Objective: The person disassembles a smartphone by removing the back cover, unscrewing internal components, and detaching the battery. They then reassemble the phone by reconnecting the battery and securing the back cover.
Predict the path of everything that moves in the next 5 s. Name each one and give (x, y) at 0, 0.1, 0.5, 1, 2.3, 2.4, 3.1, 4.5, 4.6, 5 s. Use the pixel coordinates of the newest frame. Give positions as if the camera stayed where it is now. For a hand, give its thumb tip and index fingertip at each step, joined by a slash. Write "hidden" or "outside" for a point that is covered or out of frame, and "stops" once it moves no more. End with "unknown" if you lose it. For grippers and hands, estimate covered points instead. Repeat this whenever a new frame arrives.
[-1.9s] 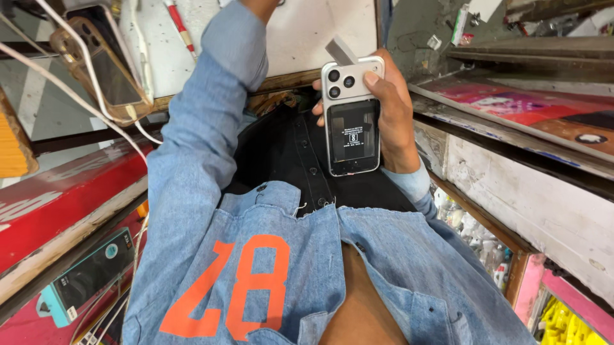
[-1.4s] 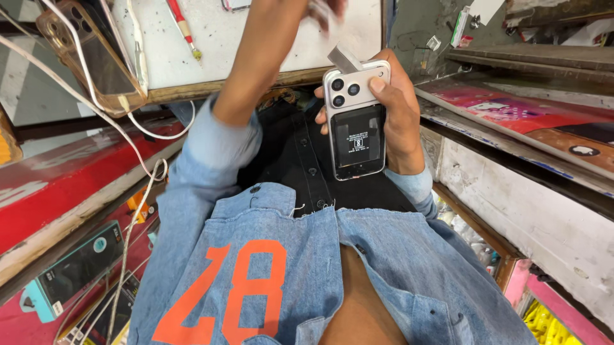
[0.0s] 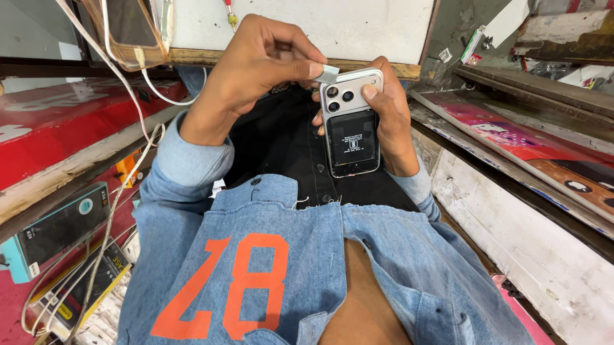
silver smartphone with exposed battery: (351, 124) (350, 125) (351, 123) (349, 116) (339, 90) (342, 93) (349, 86) (394, 79) (396, 78) (371, 64)
silver camera cover plate: (352, 93) (351, 94) (352, 90) (350, 80) (340, 51) (342, 46) (295, 47) outside outside outside
thin metal pry blade: (327, 74) (327, 76) (327, 83) (326, 69) outside stops
left hand: (318, 71)/(321, 63) (318, 72)/(321, 64) (316, 76)/(322, 68) (318, 67)/(320, 57) (330, 70)/(329, 34) (330, 69)/(324, 32) (312, 70)/(309, 27) unknown
right hand: (366, 83)/(361, 82) (365, 83)/(360, 82) (365, 79)/(358, 78) (363, 68)/(355, 55) (377, 39)/(351, 41) (390, 38)/(356, 32) (414, 38)/(371, 26) (450, 44)/(409, 23) (450, 45)/(403, 24) (432, 37)/(377, 14)

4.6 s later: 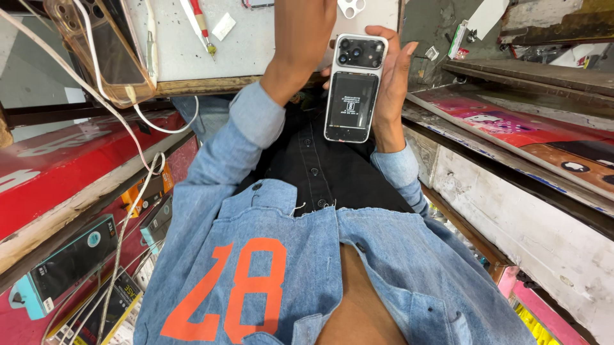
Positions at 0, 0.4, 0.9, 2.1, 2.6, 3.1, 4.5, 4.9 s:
silver smartphone with exposed battery: (355, 88) (327, 79) (313, 84) (238, 58) stops
red precision screwdriver: (201, 23) (201, 23) (201, 23) (204, 36) outside (251, 18) hidden hidden
left hand: outside/(334, 1) (360, 50)/(332, 14) (335, 30)/(319, 30) (215, 46)/(205, 44) (171, 1)/outside (267, 25)/outside (287, 32)/outside (303, 26)/outside
right hand: (414, 49)/(369, 34) (394, 44)/(341, 28) (379, 43)/(328, 33) (332, 88)/(336, 50) (306, 59)/(308, 17) (313, 51)/(329, 19) (317, 57)/(313, 30) (317, 54)/(312, 31)

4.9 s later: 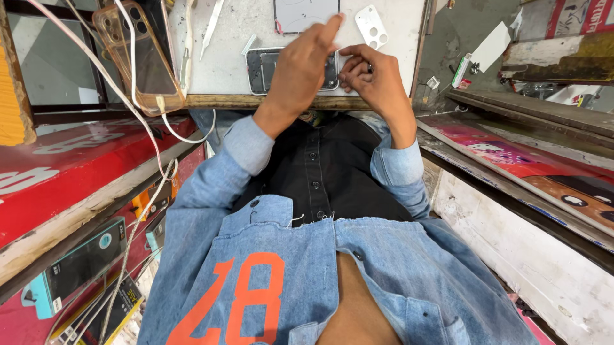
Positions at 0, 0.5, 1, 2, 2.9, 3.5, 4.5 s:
red precision screwdriver: hidden hidden hidden (320, 30) (305, 30) (287, 69) hidden
left hand: (336, 50)/(341, 12) (325, 44)/(330, 10) (332, 46)/(341, 4) (333, 44)/outside (317, 36)/outside (301, 72)/(280, 38) (322, 87)/(345, 69)
right hand: (344, 75)/(342, 54) (372, 75)/(354, 75) (370, 46)/(357, 59) (360, 51)/(345, 61) (324, 50)/(326, 42) (347, 46)/(348, 42) (349, 67)/(347, 62)

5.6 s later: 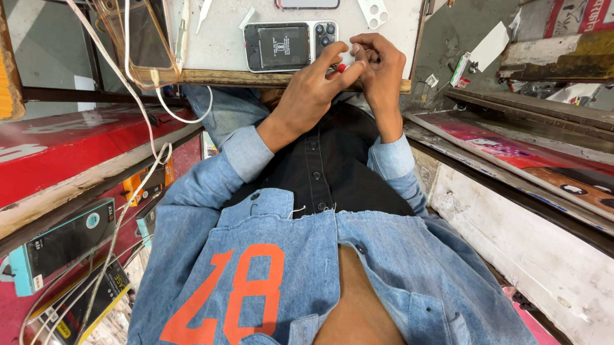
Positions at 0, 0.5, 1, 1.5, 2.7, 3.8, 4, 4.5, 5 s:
red precision screwdriver: (341, 67) (342, 65) (337, 58) (331, 49) (333, 43) (294, 31) (255, 25) (254, 31) (257, 37)
left hand: (340, 73)/(359, 57) (336, 70)/(357, 50) (338, 66)/(352, 31) (345, 62)/(344, 22) (340, 57)/(341, 19) (310, 38)/outside (278, 29)/outside (275, 35)/(231, 0) (269, 36)/(223, 2)
right hand: (355, 44)/(353, 41) (353, 46)/(352, 42) (354, 46)/(352, 41) (351, 46)/(349, 41) (352, 44)/(350, 37) (347, 51)/(342, 43) (367, 16)/(359, 6) outside (352, 46)/(348, 34)

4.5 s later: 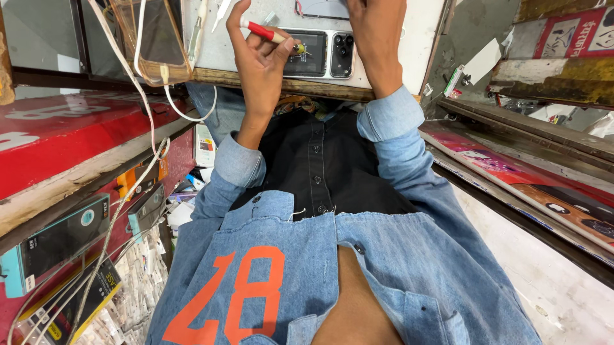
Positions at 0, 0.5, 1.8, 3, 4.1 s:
red precision screwdriver: (270, 35) (272, 42) hidden hidden (325, 72)
left hand: (291, 41)/(249, 3) (285, 41)/(241, 4) (318, 78)/(338, 59) (331, 75)/(327, 47) (327, 69)/(326, 33)
right hand: outside (365, 57)/(361, 46) (345, 62)/(357, 38) (345, 63)/(357, 38) (333, 74)/(332, 60)

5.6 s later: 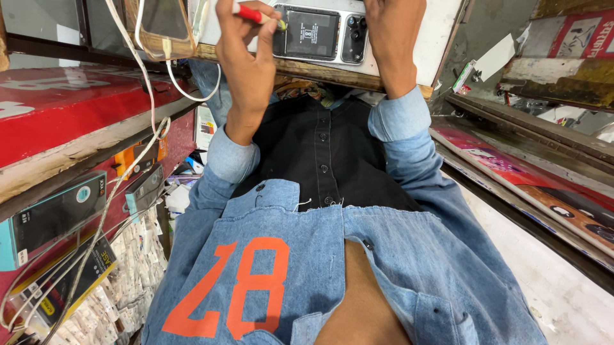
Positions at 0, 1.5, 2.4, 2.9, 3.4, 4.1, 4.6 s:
red precision screwdriver: (256, 16) (278, 49) (269, 39) (283, 50) (277, 54) (274, 46) (246, 46)
left hand: (274, 19)/outside (285, 53)/(275, 23) (293, 44)/(259, 10) (293, 47)/(272, 12) (291, 55)/(277, 32) (288, 47)/(258, 12) (266, 45)/(225, 15)
right hand: outside (365, 23)/(366, 21) (362, 22)/(363, 19) (364, 24)/(365, 21) (366, 25)/(367, 22) (309, 59)/(312, 43) (290, 54)/(293, 48)

